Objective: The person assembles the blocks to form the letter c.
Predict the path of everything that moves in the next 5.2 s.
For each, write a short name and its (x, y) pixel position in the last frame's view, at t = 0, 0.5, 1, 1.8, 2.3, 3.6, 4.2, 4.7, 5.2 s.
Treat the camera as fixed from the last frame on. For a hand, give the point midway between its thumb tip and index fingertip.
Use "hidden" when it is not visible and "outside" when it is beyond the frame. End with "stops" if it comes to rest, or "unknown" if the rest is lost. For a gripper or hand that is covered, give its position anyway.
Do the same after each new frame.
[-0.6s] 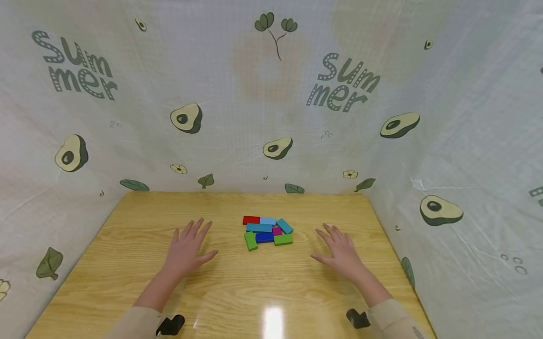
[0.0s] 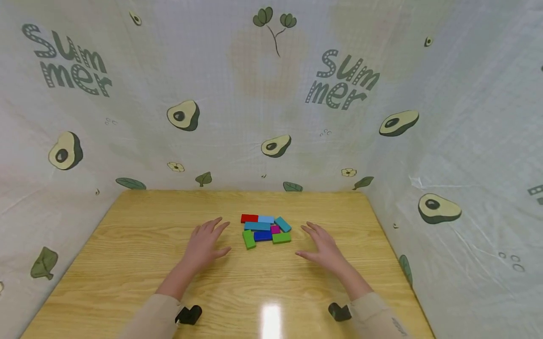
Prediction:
long teal-blue block: (257, 226) (257, 226) (257, 226) (258, 226) (259, 226) (252, 235) (253, 252) (249, 252) (249, 255)
left hand: (228, 238) (243, 235) (252, 234) (255, 230) (256, 230) (249, 239) (251, 258) (248, 262) (247, 264)
right hand: (301, 241) (288, 243) (278, 249) (273, 254) (274, 253) (270, 252) (271, 257) (270, 261) (269, 264)

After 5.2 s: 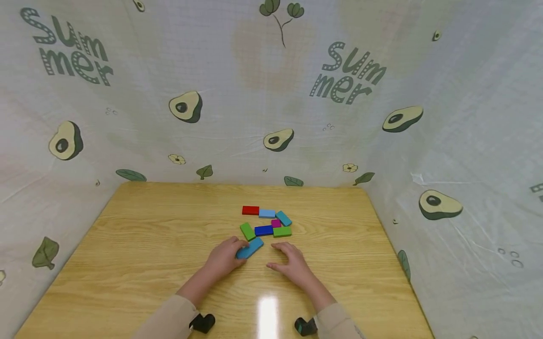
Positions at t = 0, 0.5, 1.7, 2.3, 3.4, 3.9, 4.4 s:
long teal-blue block: (250, 249) (255, 255) (257, 257) (254, 260) stops
green block: (283, 232) (283, 232) (283, 232) (283, 232) (283, 237) (283, 245) (285, 269)
left hand: (248, 258) (255, 267) (258, 259) (256, 262) (256, 269) (255, 266) (255, 265)
right hand: (270, 257) (272, 259) (273, 260) (273, 260) (285, 242) (285, 251) (288, 276)

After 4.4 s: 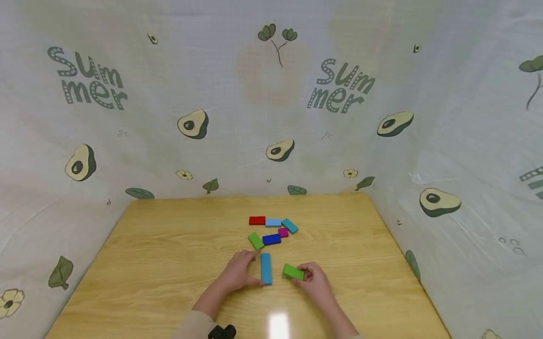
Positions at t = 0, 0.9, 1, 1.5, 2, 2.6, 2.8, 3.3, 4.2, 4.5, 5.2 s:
green block: (294, 272) (289, 281) (288, 284) (281, 290) (280, 291) (278, 292) (277, 293) stops
right hand: (297, 279) (291, 288) (290, 291) (282, 297) (281, 293) (277, 297) (275, 298) (273, 298) (272, 297) (275, 283) (271, 250)

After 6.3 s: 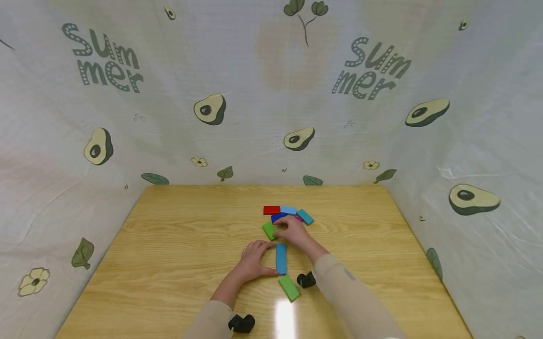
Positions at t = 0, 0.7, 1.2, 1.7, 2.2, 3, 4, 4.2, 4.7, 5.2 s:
green block: (269, 231) (270, 230) (274, 228) (281, 229) (286, 234) stops
right hand: (274, 232) (268, 231) (273, 229) (281, 231) (287, 236) (288, 237) (288, 238) (291, 232) (304, 220) (309, 222)

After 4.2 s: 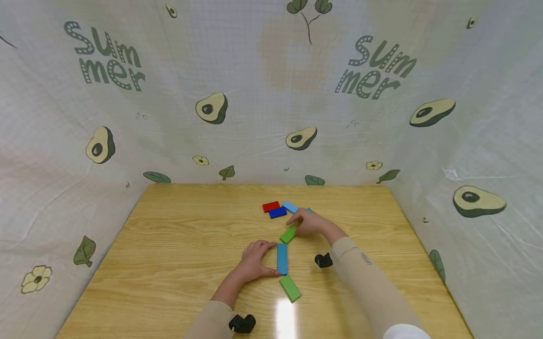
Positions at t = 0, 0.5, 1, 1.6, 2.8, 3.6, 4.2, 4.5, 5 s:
short teal block: (309, 210) (309, 210) (311, 215) (315, 216) (311, 229) (308, 230) stops
right hand: (293, 232) (306, 220) (311, 222) (317, 222) (314, 234) (311, 235) stops

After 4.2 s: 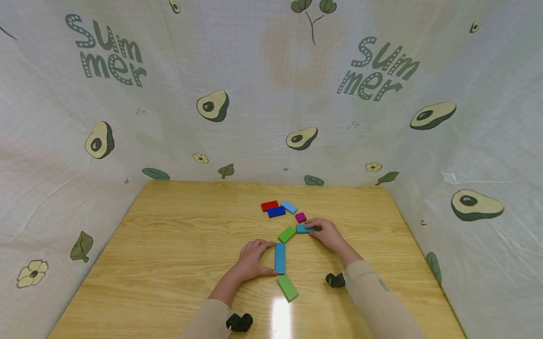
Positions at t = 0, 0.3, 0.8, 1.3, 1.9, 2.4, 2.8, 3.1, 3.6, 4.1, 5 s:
light blue block: (288, 206) (288, 206) (288, 206) (288, 206) (288, 206) (289, 206) (288, 207) (290, 208) (298, 208) (306, 217) (315, 252)
right hand: (309, 233) (308, 232) (308, 232) (302, 223) (294, 215) (292, 214) (293, 214) (297, 212) (305, 213) (313, 222) (325, 261)

